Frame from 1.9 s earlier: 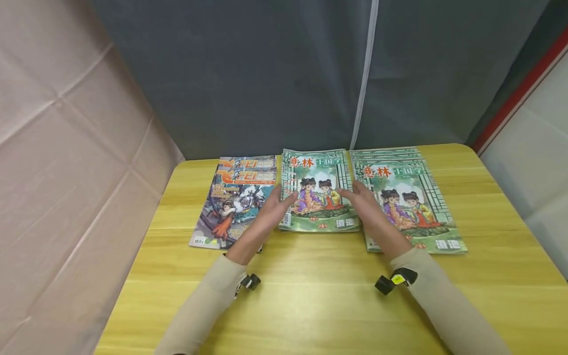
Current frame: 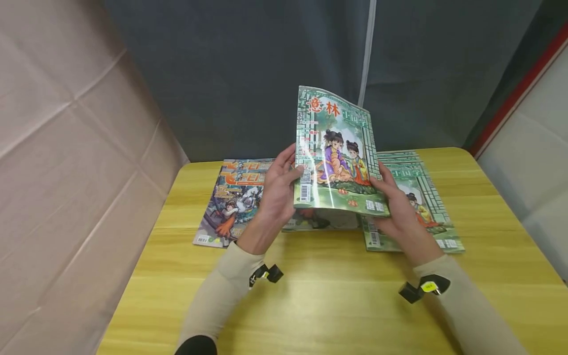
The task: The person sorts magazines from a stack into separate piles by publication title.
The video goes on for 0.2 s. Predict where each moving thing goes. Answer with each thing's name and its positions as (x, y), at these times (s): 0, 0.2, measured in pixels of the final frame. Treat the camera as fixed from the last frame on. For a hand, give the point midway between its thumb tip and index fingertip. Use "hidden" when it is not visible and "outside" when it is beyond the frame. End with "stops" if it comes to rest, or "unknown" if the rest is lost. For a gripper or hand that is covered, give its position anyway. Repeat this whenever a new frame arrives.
green magazine with two girls on the cover: (337, 158) (349, 160)
left hand: (300, 155) (311, 157)
right hand: (378, 168) (391, 172)

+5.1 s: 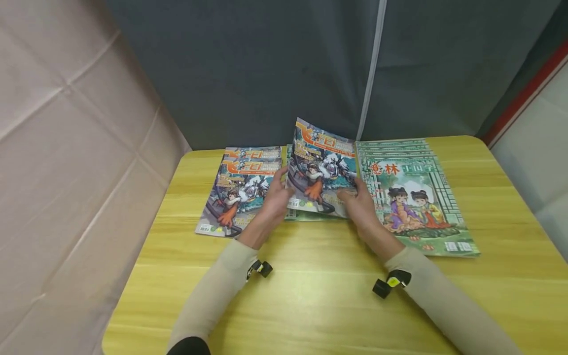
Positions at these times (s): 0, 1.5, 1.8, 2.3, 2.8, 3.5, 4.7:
comic magazine with orange title: (323, 172) (240, 208) (241, 213) (240, 212) (240, 213) (235, 211) (235, 211)
green magazine with two girls on the cover: (312, 215) (312, 215) (312, 215) (312, 215) (312, 215) (320, 180) (320, 179)
left hand: (292, 178) (204, 212) (205, 211) (207, 213) (209, 209) (290, 188) (286, 172)
right hand: (349, 184) (270, 207) (269, 206) (267, 206) (273, 206) (334, 175) (341, 179)

